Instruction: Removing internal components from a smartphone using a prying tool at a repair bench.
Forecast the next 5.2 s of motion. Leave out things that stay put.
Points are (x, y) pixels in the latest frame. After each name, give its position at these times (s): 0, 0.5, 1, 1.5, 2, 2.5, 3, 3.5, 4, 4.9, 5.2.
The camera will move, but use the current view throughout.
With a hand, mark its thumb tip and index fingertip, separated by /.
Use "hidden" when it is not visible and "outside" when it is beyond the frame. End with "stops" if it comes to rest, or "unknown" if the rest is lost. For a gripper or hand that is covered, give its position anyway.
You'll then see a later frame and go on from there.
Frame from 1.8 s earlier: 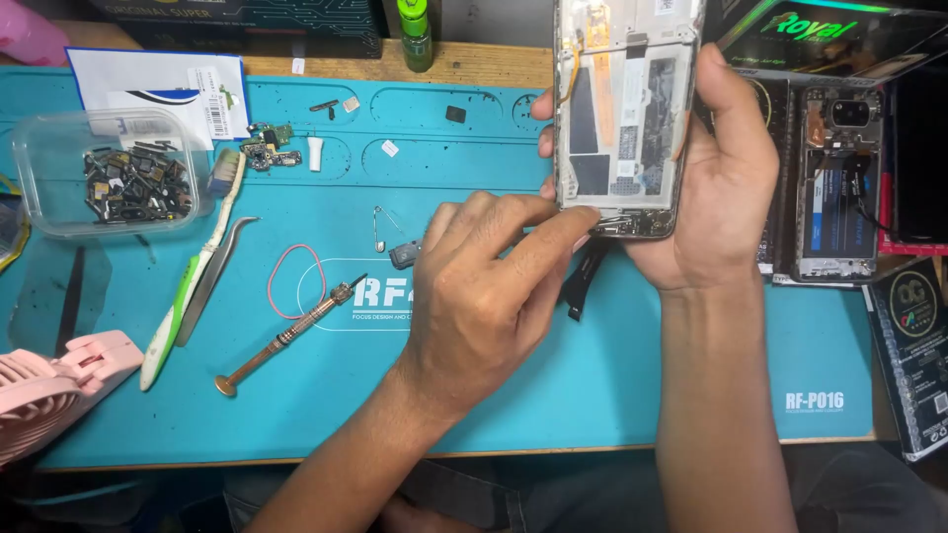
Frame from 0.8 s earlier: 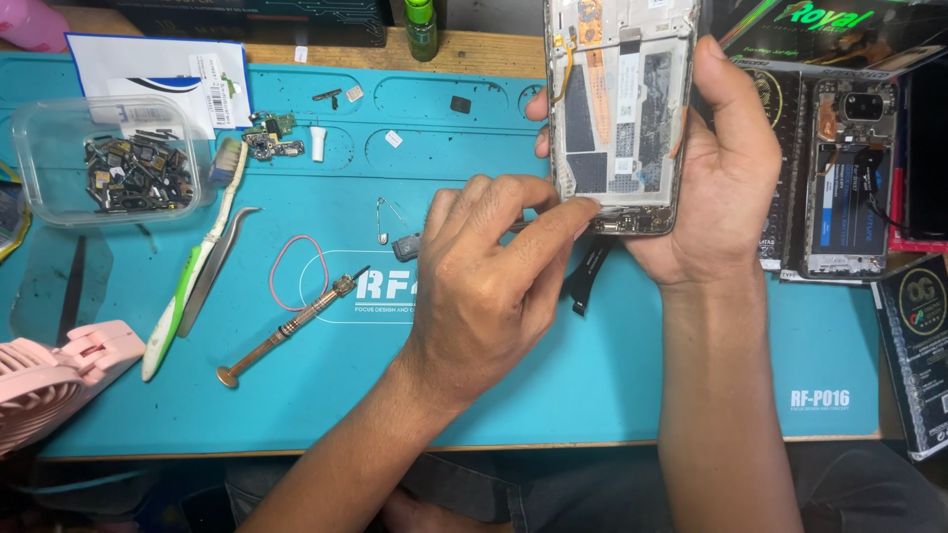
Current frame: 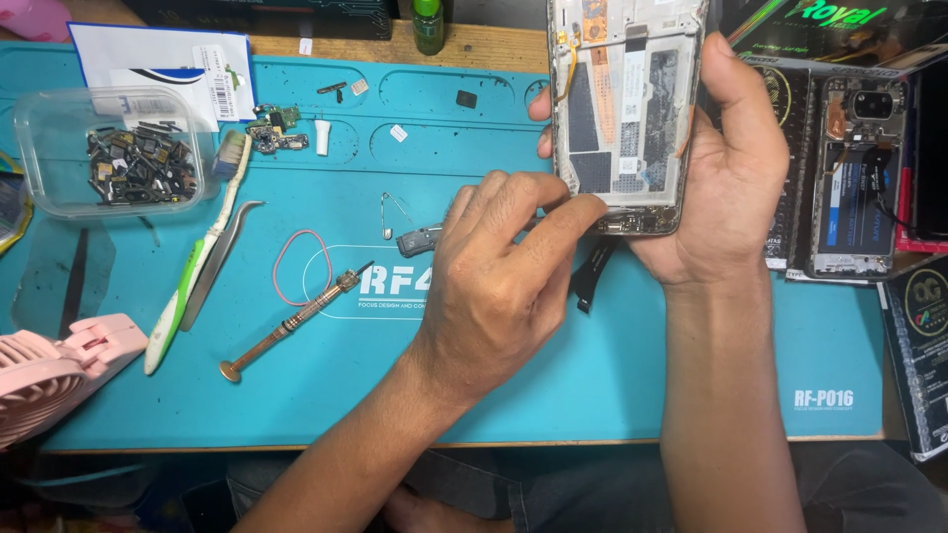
opened smartphone frame: (622, 107) (618, 107) (616, 111) (616, 109) (618, 108) (619, 108) (619, 109) (619, 109) (619, 110) (619, 108) (688, 93)
left hand: (552, 205)/(594, 206) (546, 210)/(594, 208) (573, 212)/(597, 209) (570, 213)/(598, 209) (572, 212)/(595, 210) (572, 212)/(597, 209) (571, 210)/(595, 208) (572, 212)/(595, 210) (571, 212)/(598, 209) (565, 209)/(594, 204) (576, 211)/(605, 206)
right hand: (715, 43)/(573, 47) (708, 45)/(570, 50) (705, 49)/(570, 51) (704, 49)/(572, 49) (707, 45)/(572, 50) (708, 46)/(568, 53) (709, 49)/(573, 48) (710, 47)/(568, 54) (709, 45)/(570, 50) (711, 44)/(576, 46) (804, 84)/(638, 36)

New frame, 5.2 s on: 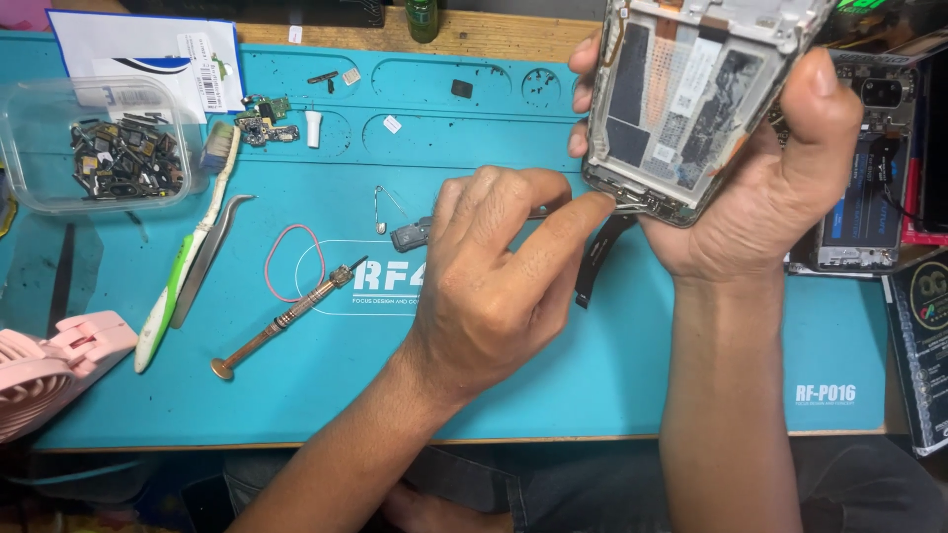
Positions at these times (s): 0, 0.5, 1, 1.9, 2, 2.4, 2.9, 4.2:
right hand: (813, 70)/(638, 21) (815, 121)/(646, 35) (825, 123)/(652, 32) (821, 114)/(656, 21) (823, 117)/(662, 18) (833, 109)/(654, 24) (827, 112)/(653, 24) (815, 107)/(644, 27)

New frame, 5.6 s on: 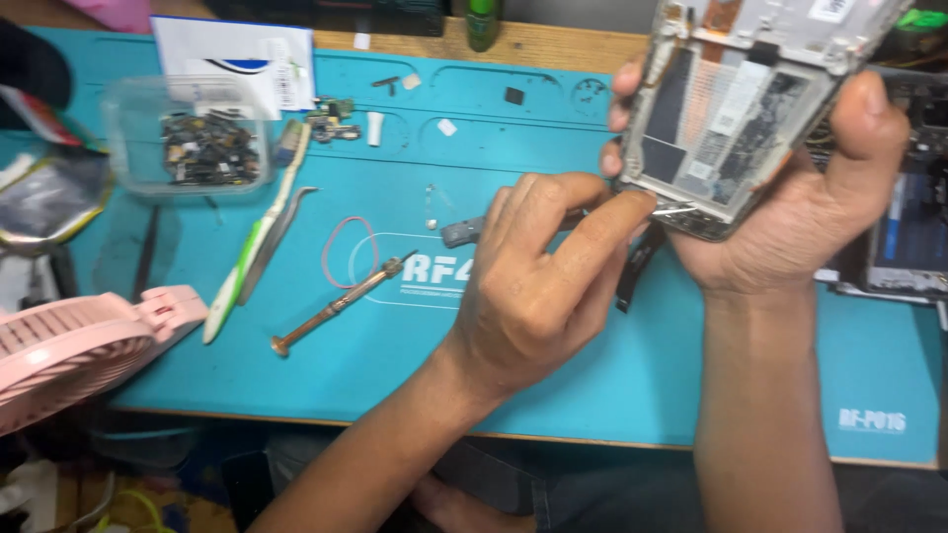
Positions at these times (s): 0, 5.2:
flat metal prying tool: (576, 218) (274, 320)
left hand: (617, 214)/(645, 194) (199, 152)/(205, 167)

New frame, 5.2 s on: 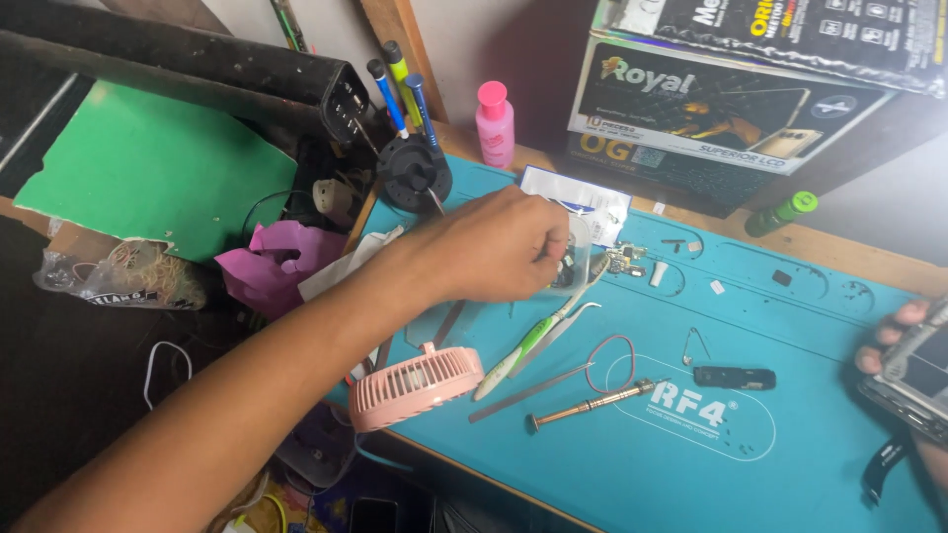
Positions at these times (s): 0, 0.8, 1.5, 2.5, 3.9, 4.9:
left hand: (534, 258)/(536, 269) (517, 256)/(516, 270) (527, 253)/(526, 271) outside outside outside

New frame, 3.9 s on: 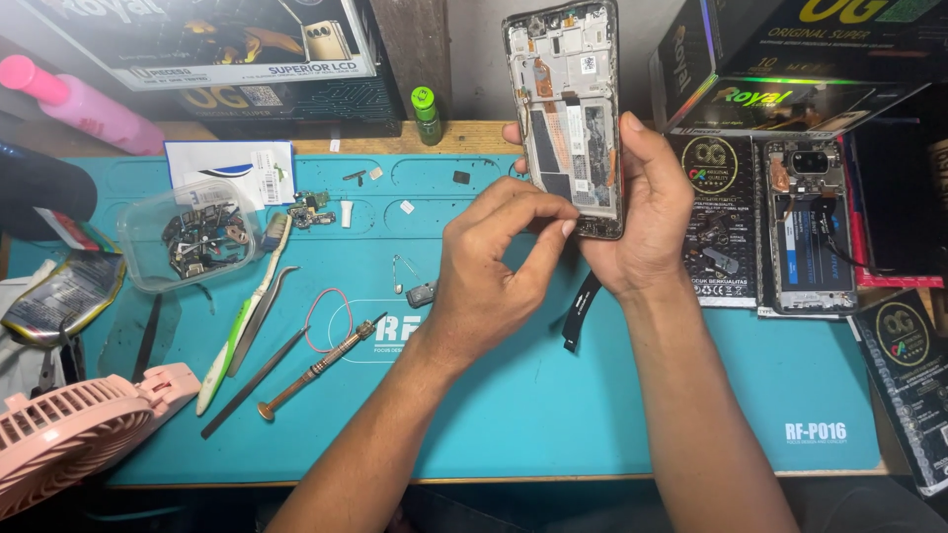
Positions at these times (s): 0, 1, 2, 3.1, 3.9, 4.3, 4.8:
opened smartphone frame: (566, 121) (544, 133) (557, 131) (552, 135) (597, 122) stops
right hand: (626, 119)/(549, 94) (597, 125)/(525, 113) (615, 112)/(543, 99) (604, 117)/(533, 109) (655, 112)/(562, 90) stops

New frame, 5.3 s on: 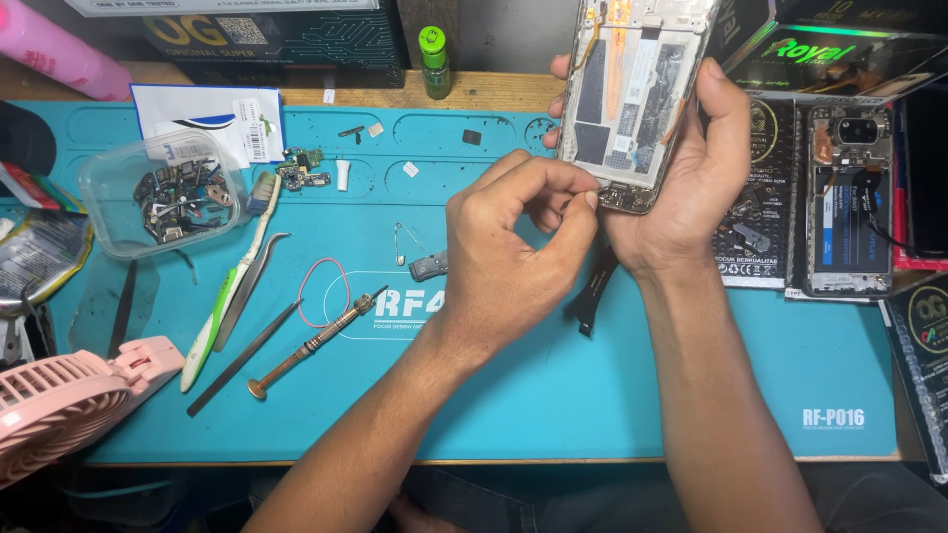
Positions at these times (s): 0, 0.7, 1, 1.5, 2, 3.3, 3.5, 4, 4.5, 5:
opened smartphone frame: (634, 80) (635, 81) (635, 82) (634, 82) (660, 84) (650, 87) (660, 89) (648, 88) (649, 88) (643, 93)
left hand: (578, 197)/(594, 195) (578, 199)/(595, 197) (579, 199)/(595, 197) (579, 198)/(595, 196) (581, 206)/(589, 195) (592, 201)/(604, 204) (592, 196)/(602, 202) (583, 210)/(597, 215) (587, 207)/(593, 220) (582, 199)/(603, 198)
right hand: (706, 70)/(595, 41) (705, 70)/(598, 40) (706, 69)/(596, 41) (707, 69)/(596, 41) (713, 101)/(674, 25) (718, 88)/(616, 45) (735, 79)/(629, 39) (726, 72)/(611, 45) (724, 76)/(615, 43) (717, 83)/(618, 50)

